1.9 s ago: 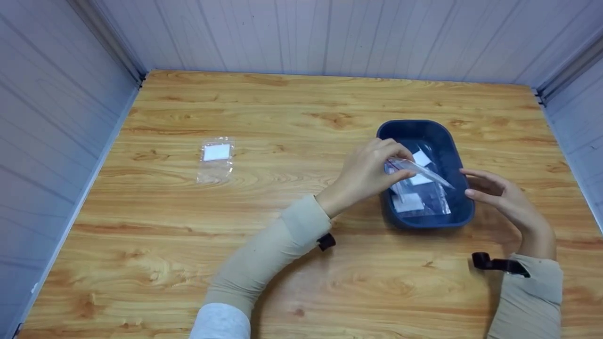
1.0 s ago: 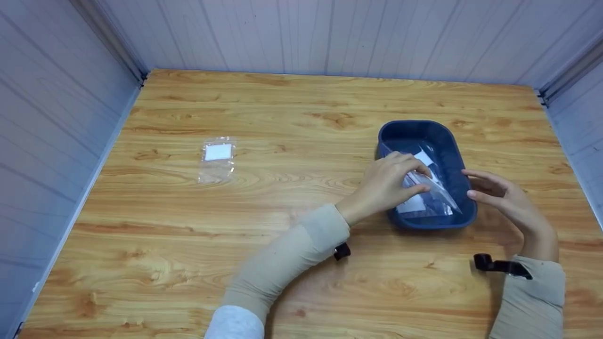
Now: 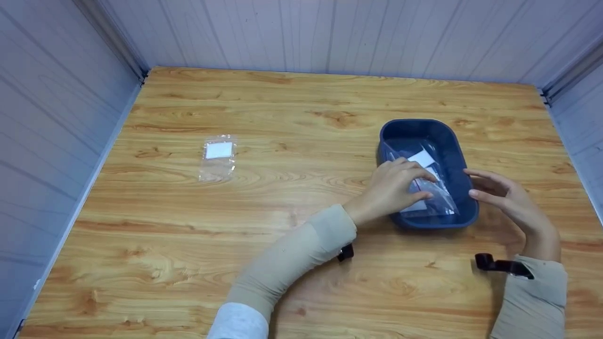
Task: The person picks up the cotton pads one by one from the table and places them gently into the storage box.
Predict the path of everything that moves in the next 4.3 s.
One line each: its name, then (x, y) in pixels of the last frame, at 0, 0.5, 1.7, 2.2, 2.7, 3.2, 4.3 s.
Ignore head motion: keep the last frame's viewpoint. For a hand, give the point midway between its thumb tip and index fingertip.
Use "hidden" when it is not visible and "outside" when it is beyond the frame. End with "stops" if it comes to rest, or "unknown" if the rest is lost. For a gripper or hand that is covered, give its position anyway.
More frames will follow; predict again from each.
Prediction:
cotton pad in clear plastic bag: (434, 195) (431, 199) (422, 205) stops
left hand: (431, 187) (428, 191) (403, 181) (383, 175) (367, 170) (349, 165) (303, 156)

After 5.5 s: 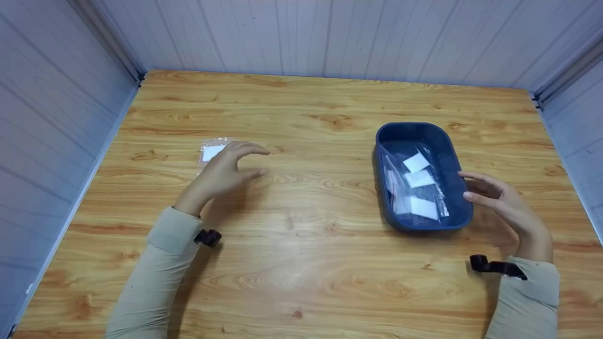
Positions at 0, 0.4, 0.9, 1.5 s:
left hand: (265, 162) (252, 163) (236, 163) (228, 163)

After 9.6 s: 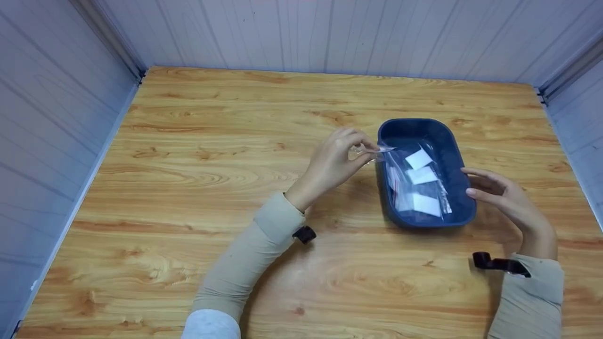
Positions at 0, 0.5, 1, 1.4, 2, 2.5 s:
cotton pad in clear plastic bag: (374, 152) (394, 161) (411, 175) (418, 183) (420, 187) (422, 190)
left hand: (372, 152) (396, 162) (417, 176) (424, 184) stops

